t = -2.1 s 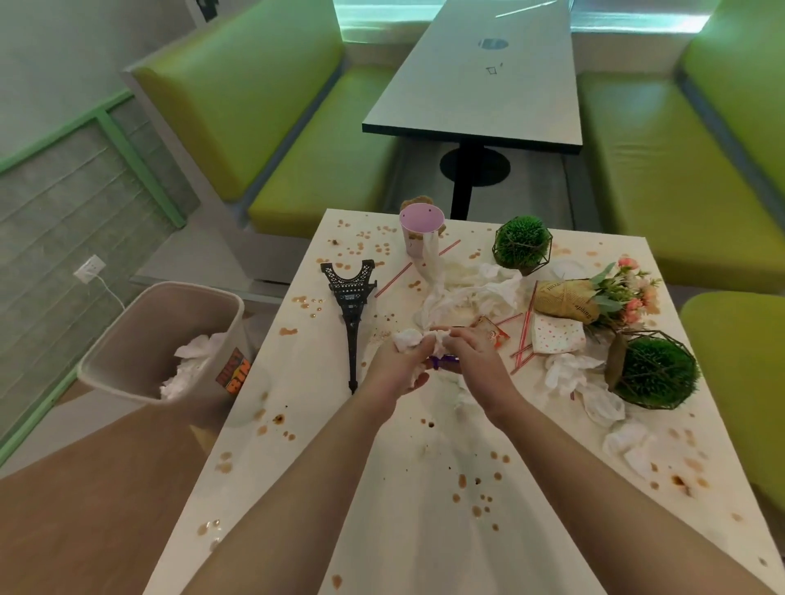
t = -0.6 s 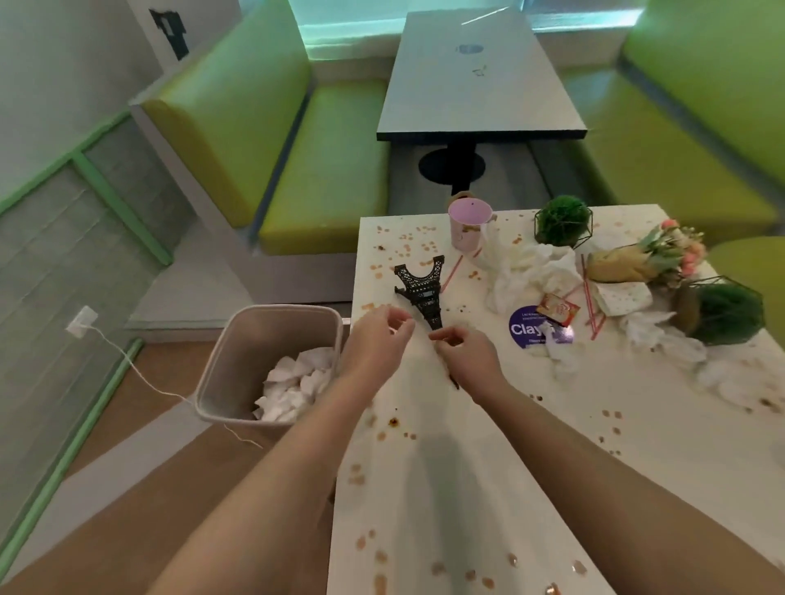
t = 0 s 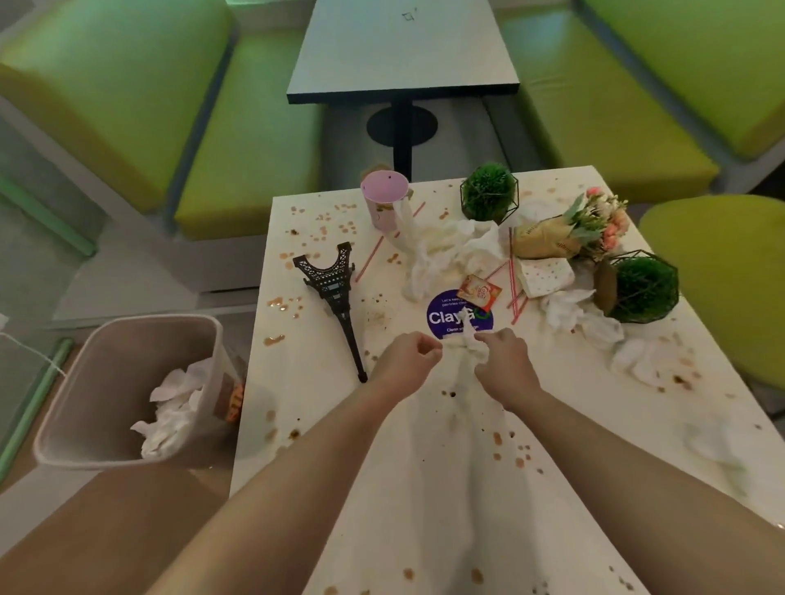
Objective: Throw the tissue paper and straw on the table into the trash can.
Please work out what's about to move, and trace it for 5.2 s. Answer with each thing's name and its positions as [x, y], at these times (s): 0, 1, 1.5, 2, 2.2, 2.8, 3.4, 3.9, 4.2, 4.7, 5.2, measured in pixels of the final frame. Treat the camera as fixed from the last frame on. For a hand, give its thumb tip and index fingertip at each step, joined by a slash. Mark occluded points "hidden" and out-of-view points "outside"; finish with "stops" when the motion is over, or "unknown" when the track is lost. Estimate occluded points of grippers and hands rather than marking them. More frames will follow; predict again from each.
small white tissue scrap: [467, 337] [475, 309] [447, 316] [416, 325] [378, 325] [113, 378] hidden hidden hidden hidden hidden
orange sauce packet: [478, 292] [478, 292] [471, 292] [470, 311] [426, 314] [175, 351] hidden hidden hidden hidden hidden
crumpled white tissue: [715, 444] [715, 444] [715, 444] [715, 444] [715, 444] [715, 444] [715, 444] [715, 444] [715, 444] [713, 443] [701, 462]
left hand: [440, 346]/[439, 345] [483, 298]/[483, 305] [436, 312]/[439, 304] [425, 318]/[420, 313] [393, 315]/[388, 314] [121, 376]/[97, 376] [234, 352]/[236, 355] [475, 383]/[473, 382] [592, 417]/[585, 418] [678, 445]/[671, 445] [766, 430]/[732, 410]
right hand: [486, 364]/[479, 334] [479, 314]/[482, 308] [483, 300]/[484, 278] [474, 316]/[475, 321] [433, 316]/[424, 315] [167, 361]/[171, 351] [269, 364]/[269, 357] [529, 407]/[520, 397] [661, 456]/[647, 442] outside/[742, 450] [746, 470]/[726, 458]

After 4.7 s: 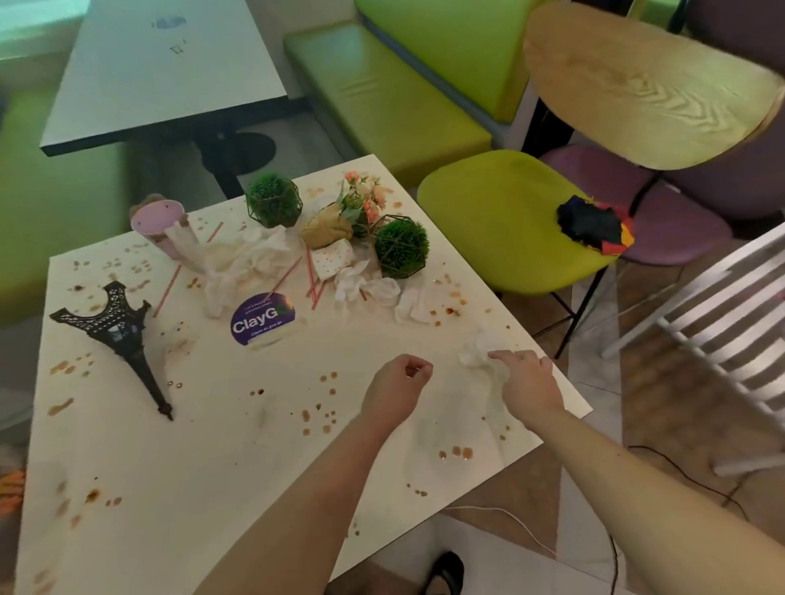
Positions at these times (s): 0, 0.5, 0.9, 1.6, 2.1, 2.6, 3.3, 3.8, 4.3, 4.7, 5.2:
crumpled white tissue: [481, 353] [461, 372] [426, 354] hidden hidden hidden outside outside hidden hidden hidden
crumpled white tissue: [413, 303] [413, 303] [413, 303] [410, 306] [396, 305] [314, 320] outside outside hidden hidden hidden
left hand: [428, 365]/[429, 367] [464, 330]/[456, 323] [425, 315]/[418, 316] [362, 293]/[366, 305] [359, 311]/[368, 304] [264, 324]/[286, 341] outside outside [96, 344]/[100, 345] [274, 316]/[277, 320] [326, 320]/[331, 320]
right hand: [522, 384]/[492, 351] [479, 366]/[461, 361] [431, 334]/[428, 333] [408, 320]/[404, 305] [401, 292]/[389, 293] [300, 305]/[308, 324] outside outside [144, 347]/[131, 350] [334, 316]/[324, 308] [389, 327]/[388, 318]

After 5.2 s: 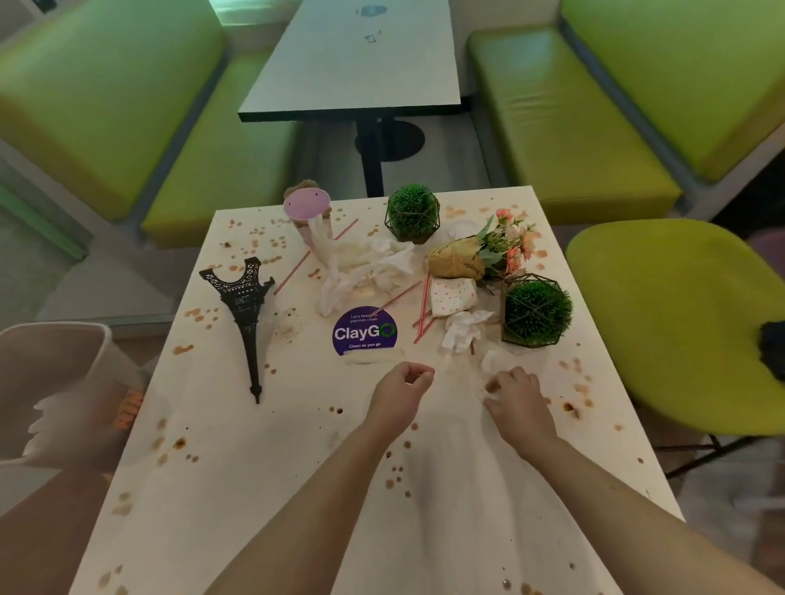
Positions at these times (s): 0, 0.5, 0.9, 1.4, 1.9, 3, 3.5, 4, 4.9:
crumpled white tissue: [497, 362] [463, 382] [442, 359] [399, 355] [392, 348] [33, 382] [1, 384] hidden hidden
crumpled white tissue: [464, 330] [464, 330] [465, 328] [452, 348] [444, 339] [155, 347] [71, 374] hidden hidden
left hand: [428, 370]/[432, 371] [459, 360]/[456, 360] [440, 344]/[448, 350] [423, 344]/[411, 360] [405, 339]/[406, 344] [39, 366]/[40, 372] outside [115, 323]/[124, 324] [411, 325]/[409, 328]
right hand: [490, 397]/[491, 384] [466, 385]/[465, 371] [455, 356]/[461, 341] [458, 362]/[450, 325] [443, 325]/[441, 338] [103, 350]/[110, 346] [33, 385]/[35, 351] [170, 332]/[158, 324] [452, 352]/[454, 343]

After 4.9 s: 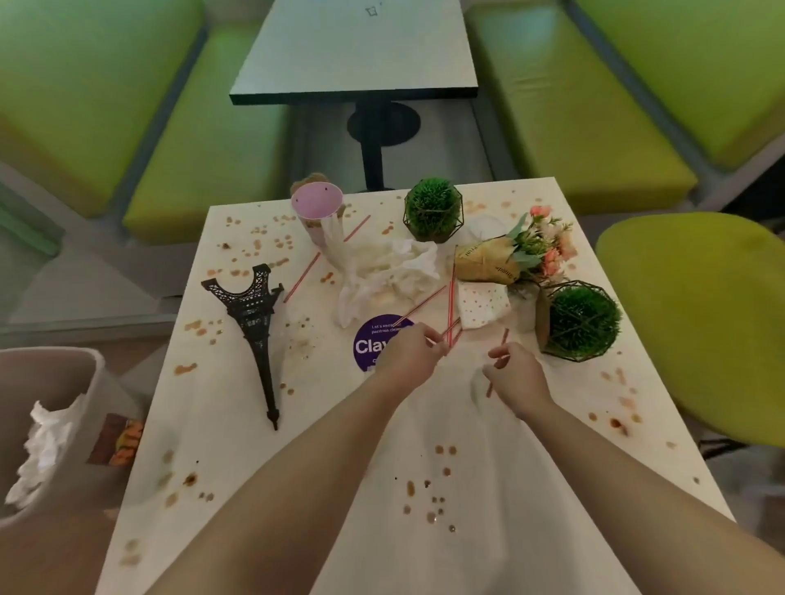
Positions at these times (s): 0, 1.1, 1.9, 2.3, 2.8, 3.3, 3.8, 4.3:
dotted paper napkin: [483, 303] [428, 311] [75, 382] outside [19, 427] stops
red straw: [497, 362] [471, 349] [136, 384] [38, 390] hidden hidden hidden hidden
crumpled white tissue: [355, 302] [355, 302] [355, 302] [355, 302] [355, 302] [355, 302] [355, 302] [378, 289]
left hand: [445, 338]/[441, 341] [411, 310]/[397, 303] [10, 409]/outside outside [42, 368]/[55, 364] [303, 345]/[307, 346] [356, 313]/[340, 294] [361, 300]/[369, 294]
right hand: [488, 366]/[490, 355] [467, 369]/[473, 369] [105, 409]/[112, 397] [8, 417]/[15, 406] [120, 375]/[109, 370] [340, 349]/[330, 345] [428, 328]/[422, 327] [402, 306]/[387, 266]

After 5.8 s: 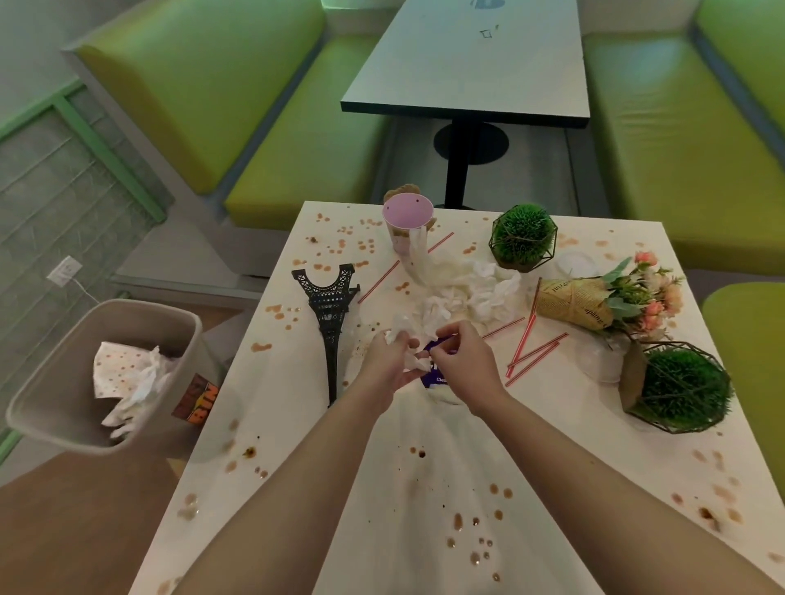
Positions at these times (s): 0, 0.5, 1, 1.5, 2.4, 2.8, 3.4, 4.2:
red straw: [538, 350] [538, 350] [538, 350] [538, 350] [538, 350] [538, 350] [538, 350] [513, 375]
crumpled white tissue: [410, 347] [381, 343] [376, 358] [280, 337] hidden hidden hidden hidden
crumpled white tissue: [444, 309] [438, 313] [431, 333] [299, 330] hidden hidden hidden hidden
left hand: [407, 335]/[403, 332] [386, 315]/[384, 331] [370, 331]/[385, 329] [245, 327]/[270, 329] [128, 340]/[133, 339] [284, 308]/[284, 309] [467, 338]/[464, 341] [483, 339]/[476, 341]
right hand: [435, 348]/[437, 335] [435, 332]/[423, 294] [432, 339]/[434, 325] [297, 327]/[300, 325] [172, 336]/[164, 336] [316, 321]/[307, 319] [516, 357]/[515, 355] [534, 363]/[532, 358]

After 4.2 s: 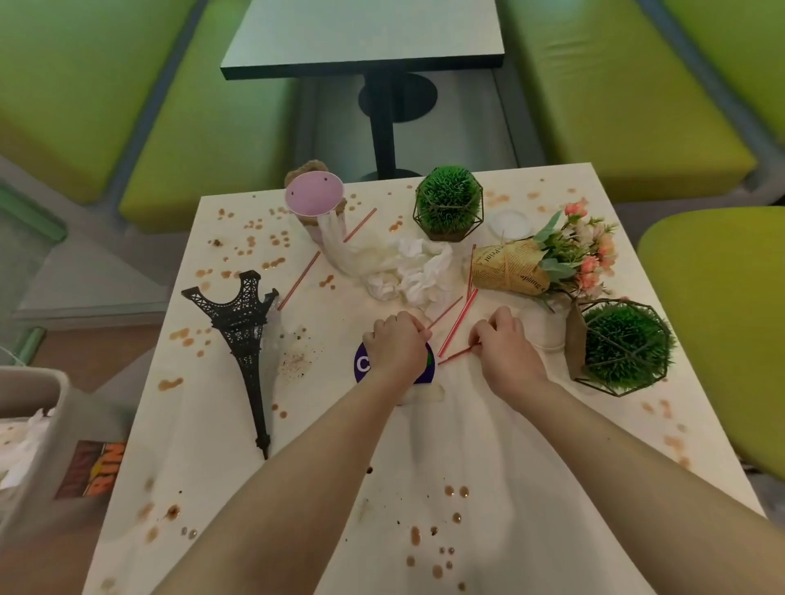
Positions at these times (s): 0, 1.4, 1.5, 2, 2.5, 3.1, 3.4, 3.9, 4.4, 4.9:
red straw: [442, 314] outside outside outside stops
red straw: [461, 353] [60, 421] [27, 432] [19, 452] [11, 470] stops
red straw: [460, 352] [460, 352] [460, 352] [460, 352] [460, 352] [414, 387] [424, 394] [414, 396] [411, 395] [409, 386]
left hand: [421, 325]/[415, 328] outside outside outside [166, 373]/[176, 372] [358, 390]/[358, 392] [390, 391]/[389, 395] [414, 387]/[412, 403] [418, 393]/[402, 402] [414, 379]/[385, 375]
right hand: [478, 342]/[475, 336] outside/[2, 438] outside outside [223, 373]/[224, 383] [421, 409]/[435, 407] [436, 419]/[439, 432] [422, 422]/[436, 429] [423, 427]/[433, 435] [444, 334]/[459, 344]

